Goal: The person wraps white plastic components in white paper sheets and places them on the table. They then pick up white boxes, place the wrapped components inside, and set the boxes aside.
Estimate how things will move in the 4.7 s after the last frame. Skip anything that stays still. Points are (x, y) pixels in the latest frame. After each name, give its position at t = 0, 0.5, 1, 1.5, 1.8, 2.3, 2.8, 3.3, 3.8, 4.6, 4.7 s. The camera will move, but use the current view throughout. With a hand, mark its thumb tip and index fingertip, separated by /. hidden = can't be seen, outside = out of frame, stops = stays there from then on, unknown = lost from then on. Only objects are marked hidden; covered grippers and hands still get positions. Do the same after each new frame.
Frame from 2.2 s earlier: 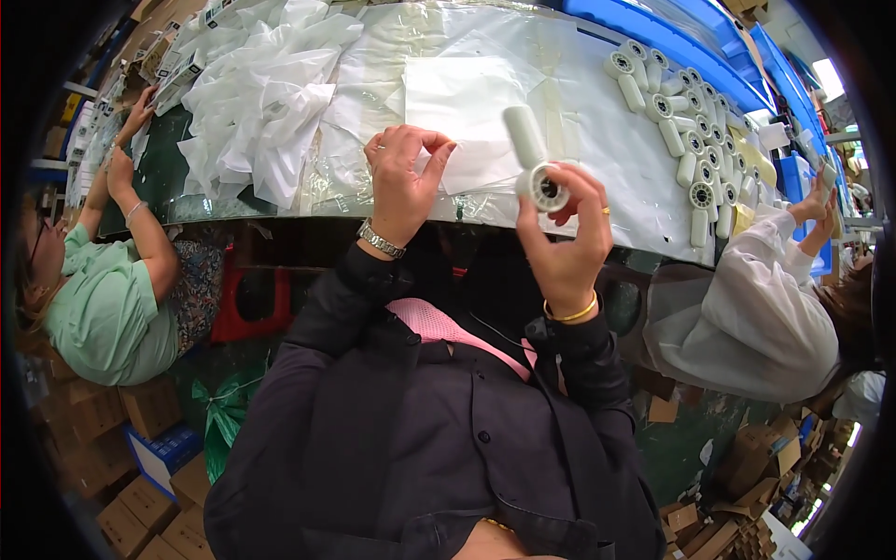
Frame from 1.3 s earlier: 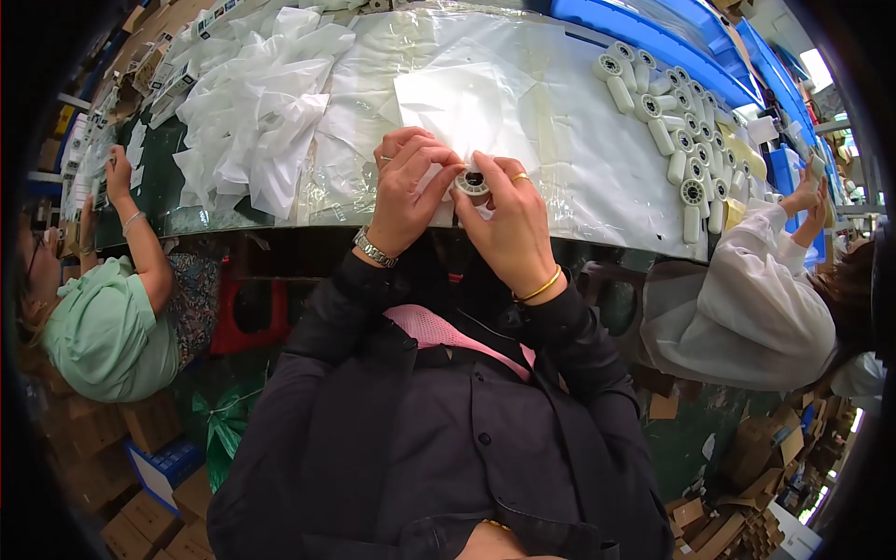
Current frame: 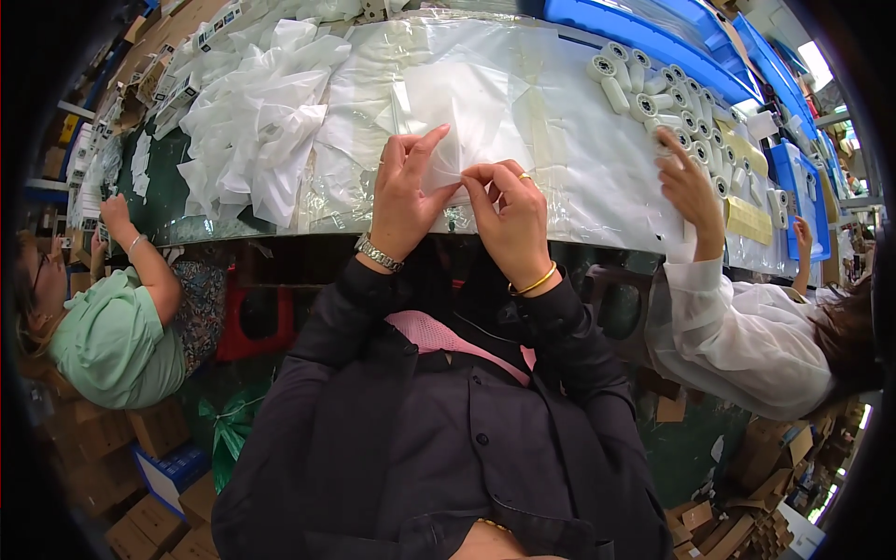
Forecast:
thin white wrapping sleeve: (455, 126) (460, 129) (456, 128) (448, 131) (449, 126) (440, 107) (349, 39) (262, 123) hidden hidden hidden
left hand: (456, 180)/(445, 130) (430, 175)/(441, 136) (454, 164)/(475, 132) (446, 145)/(459, 134) (456, 162)/(468, 152) (435, 119)/(426, 114) (331, 4)/(320, 7) (228, 112)/(218, 117) (272, 113)/(265, 101) (425, 182)/(426, 164) (426, 184)/(426, 167)
right hand: (469, 181)/(470, 175) (478, 186)/(494, 157) (487, 177)/(487, 164) (487, 177)/(484, 170) (486, 177)/(480, 167) (480, 189)/(475, 171) (477, 191)/(477, 171) (477, 190)/(477, 172) (477, 185)/(479, 176) (607, 137)/(642, 144) (606, 135)/(649, 145)

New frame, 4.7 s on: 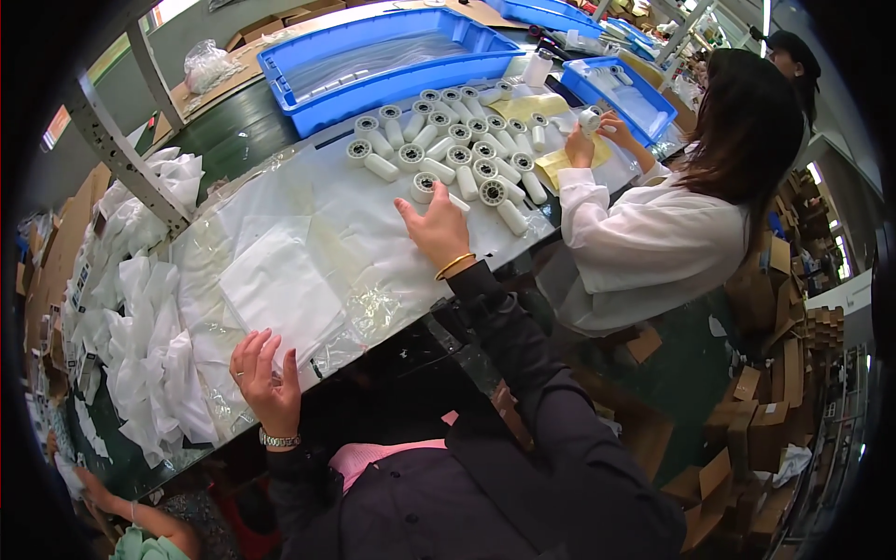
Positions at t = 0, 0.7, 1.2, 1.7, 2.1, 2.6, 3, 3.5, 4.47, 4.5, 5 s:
white handheld mini fan: (437, 190) (407, 221) (309, 293) (313, 293) (311, 295) (310, 299) (312, 302) (325, 279) stops
thin white wrapping sleeve: (281, 291) (281, 291) (281, 291) (281, 291) (281, 291) (280, 290) (280, 300) (278, 301) (273, 302) (274, 302) (257, 304)
left hand: (286, 352)/(276, 339) (291, 352)/(279, 343) (290, 344)/(280, 335) (299, 330)/(290, 321) (310, 331)/(299, 328) (306, 326)/(300, 329) (283, 320)/(279, 324) (266, 324)/(265, 328) (288, 329)/(278, 324) (288, 330)/(278, 324) (259, 335)/(248, 336)
right hand: (398, 205)/(440, 180) (382, 237)/(408, 218) (328, 318)/(333, 281) (327, 319)/(338, 280) (327, 321)/(337, 283) (329, 326)/(338, 288) (329, 328)/(340, 290) (331, 298)/(343, 273) (291, 315)/(304, 327) (292, 315)/(304, 328) (295, 332)/(307, 332)

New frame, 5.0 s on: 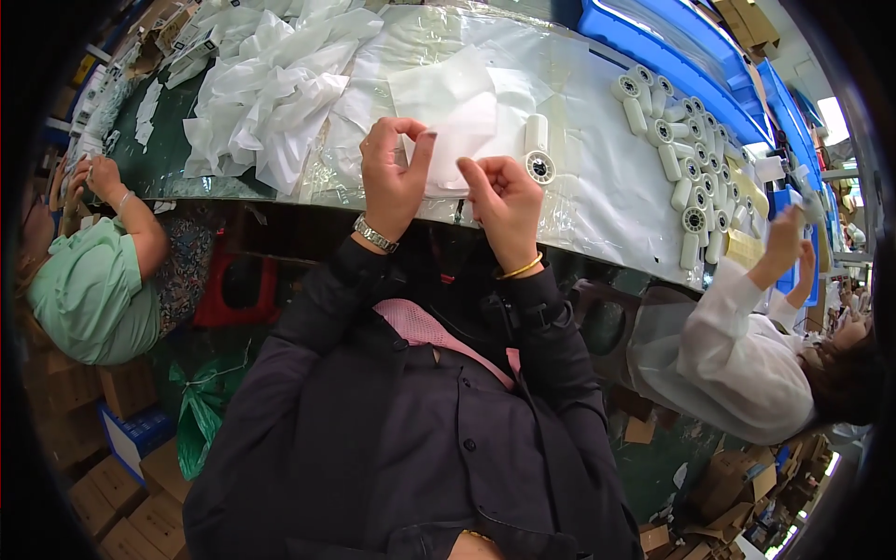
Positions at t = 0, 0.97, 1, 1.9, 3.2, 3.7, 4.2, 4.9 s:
white handheld mini fan: (538, 151) (486, 189) (487, 186) (455, 141) (482, 141) (483, 147) hidden hidden
thin white wrapping sleeve: (448, 112) (453, 117) (453, 117) (441, 99) (481, 131) (485, 129) (473, 139) (417, 35)
left hand: (426, 137)/(415, 129) (454, 146)/(453, 139) (454, 146)/(453, 138) (469, 170)/(473, 128) (468, 163)/(457, 120) (465, 161)/(456, 147) (486, 172)/(497, 158) (376, 5)/(387, 1)
right hand: (469, 164)/(475, 174) (483, 217)/(507, 194) (481, 215)/(506, 191) (475, 175)/(507, 143) (492, 174)/(496, 171) (492, 173)/(498, 166) (502, 172)/(508, 164) (498, 171)/(501, 163)

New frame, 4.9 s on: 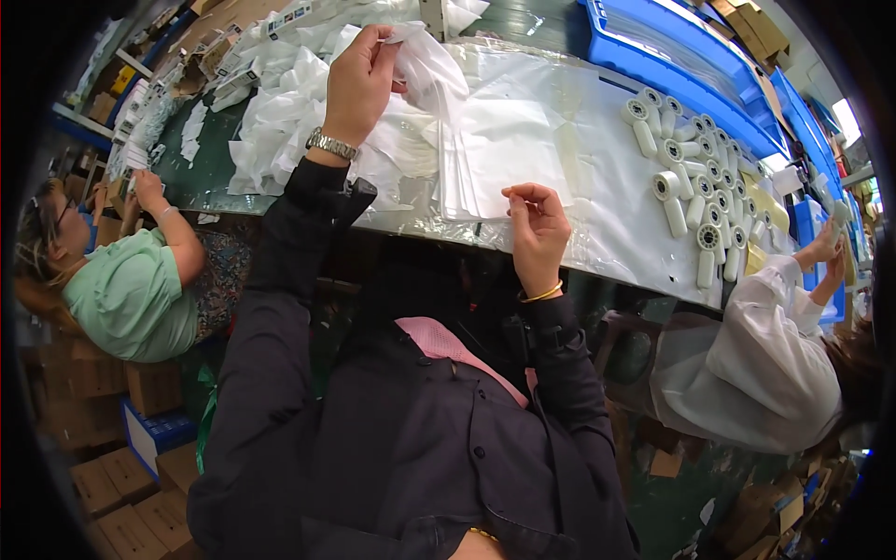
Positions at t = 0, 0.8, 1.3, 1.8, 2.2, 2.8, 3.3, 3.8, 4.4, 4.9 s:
white handheld mini fan: (671, 202) (671, 202) (671, 202) (676, 196) (650, 188) (617, 193) (563, 163) (531, 183) (518, 184) (529, 185)
thin white wrapping sleeve: (431, 73) (369, 100) (393, 94) hidden hidden hidden hidden hidden hidden hidden
left hand: (394, 47)/(403, 42) (369, 133)/(384, 106) (465, 178)/(469, 152) (508, 222)/(497, 190) (517, 223)/(501, 190) (515, 227)/(500, 195) (479, 185)/(481, 176) (480, 194)/(478, 182) (492, 203)/(484, 193) (491, 198)/(482, 192)
right hand: (512, 196)/(515, 188) (510, 198)/(511, 191) (555, 183)/(565, 167) (662, 186)/(680, 189) (641, 186)/(670, 175) (614, 212)/(628, 190) (555, 195)/(589, 177) (522, 214)/(561, 194) (509, 216)/(541, 198) (519, 215)/(550, 200)

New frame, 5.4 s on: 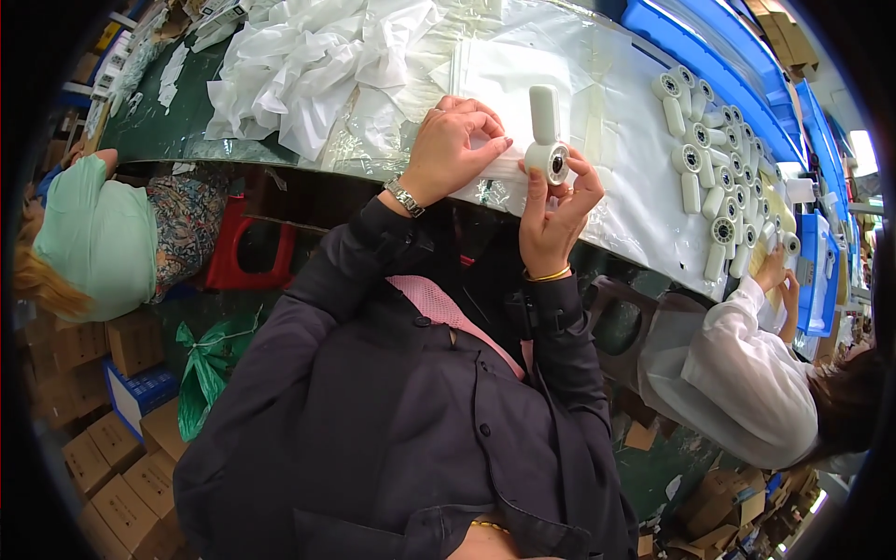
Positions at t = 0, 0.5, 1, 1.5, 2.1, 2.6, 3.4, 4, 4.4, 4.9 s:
white handheld mini fan: (546, 140) (520, 159) (517, 164) (519, 158) (548, 156) hidden hidden hidden hidden hidden
thin white wrapping sleeve: (514, 105) (516, 102) (513, 102) (516, 97) (548, 118) (534, 122) (549, 143) (495, 124) (385, 86) (379, 58)
left hand: (504, 143)/(496, 140) (494, 116)/(483, 116) (488, 109)/(482, 112) (516, 148)/(507, 141) (519, 136)/(498, 91) (521, 152)/(514, 134) (504, 129)/(523, 135) (518, 129)/(530, 128) (403, 83)/(403, 70) (363, 91)/(355, 85)
right hand: (532, 171)/(568, 158) (512, 187)/(561, 175) (512, 191)/(555, 176) (500, 182)/(549, 148) (521, 176)/(560, 144) (529, 171)/(553, 149) (576, 189)/(587, 178) (562, 190)/(560, 182) (536, 186)/(536, 190) (529, 184)/(533, 192)

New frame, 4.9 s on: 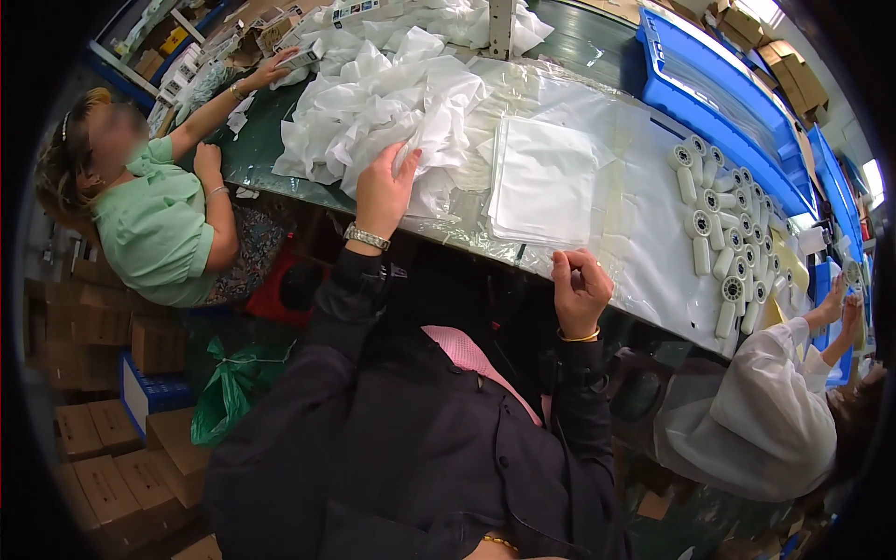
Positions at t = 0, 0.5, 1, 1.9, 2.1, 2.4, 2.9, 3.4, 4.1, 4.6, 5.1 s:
white handheld mini fan: (700, 239) (700, 239) (700, 239) (700, 235) (689, 230) (665, 244) (613, 212) (583, 212) (584, 215) (578, 213) (565, 216)
left hand: (421, 157)/(414, 151) (431, 172)/(430, 159) (515, 196)/(508, 160) (528, 233)/(534, 212) (524, 234)/(531, 215) (524, 233)/(530, 215) (528, 219)/(535, 203) (536, 216)/(538, 205) (543, 217)/(535, 212) (544, 210)/(536, 205) (541, 208)/(531, 208)
right hand: (558, 252)/(561, 260) (551, 251)/(556, 261) (543, 238)/(551, 228) (679, 219)/(697, 229) (672, 219)/(695, 232) (631, 227)/(658, 239) (604, 230)/(630, 220) (569, 237)/(598, 225) (570, 244)/(603, 231) (563, 237)/(596, 226) (549, 249)/(585, 232)

